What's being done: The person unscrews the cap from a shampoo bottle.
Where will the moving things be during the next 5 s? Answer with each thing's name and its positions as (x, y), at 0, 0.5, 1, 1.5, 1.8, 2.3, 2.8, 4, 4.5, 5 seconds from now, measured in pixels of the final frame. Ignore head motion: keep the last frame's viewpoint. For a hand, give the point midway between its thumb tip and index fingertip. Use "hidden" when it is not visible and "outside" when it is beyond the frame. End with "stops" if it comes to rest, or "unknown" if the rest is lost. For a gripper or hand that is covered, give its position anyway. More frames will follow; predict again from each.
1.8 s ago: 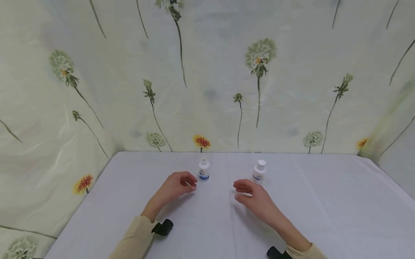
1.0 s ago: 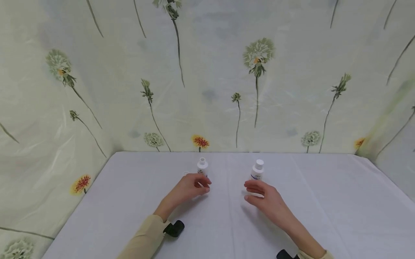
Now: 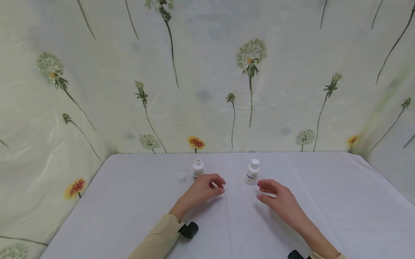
left hand: (232, 186) (238, 184) (239, 179) (242, 176) (243, 173) (246, 169) (250, 166) (261, 162) stops
right hand: (263, 186) (268, 182) (270, 182) (269, 180) (268, 179) (266, 176) (264, 174) (260, 172) (257, 173) (256, 174)

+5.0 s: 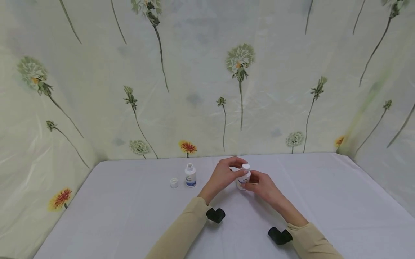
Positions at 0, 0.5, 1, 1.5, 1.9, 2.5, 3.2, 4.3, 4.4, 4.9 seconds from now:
small white shampoo bottle: (244, 180) (241, 181) (239, 182) (234, 185) (229, 188) (223, 195) (220, 202) (220, 197) stops
white screw cap: (246, 168) (243, 168) (241, 168) (235, 171) (230, 174) (223, 181) (218, 187) (215, 184) stops
left hand: (253, 165) (252, 166) (249, 167) (244, 169) (238, 172) (232, 179) (230, 183) (226, 183) stops
right hand: (248, 177) (246, 177) (244, 178) (238, 181) (232, 184) (227, 192) (223, 198) (224, 195) stops

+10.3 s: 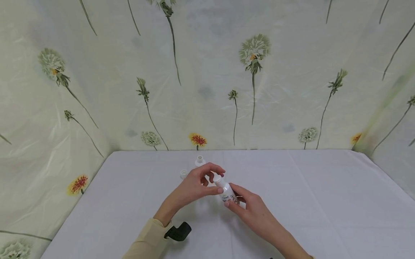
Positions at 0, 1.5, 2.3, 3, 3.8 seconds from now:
left hand: (231, 179) (225, 184) (228, 183) (226, 184) (223, 179)

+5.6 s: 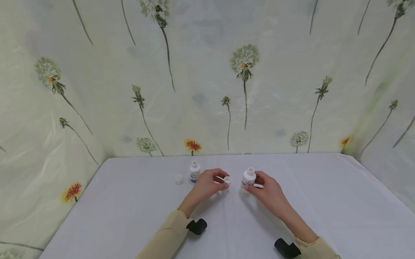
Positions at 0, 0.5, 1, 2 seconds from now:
small white shampoo bottle: (249, 180) (251, 174) (252, 172) (255, 172)
white screw cap: (228, 180) (231, 179) (235, 178) (238, 178)
left hand: (236, 180) (240, 179) (243, 178) (245, 176)
right hand: (253, 178) (255, 174) (257, 170) (261, 171)

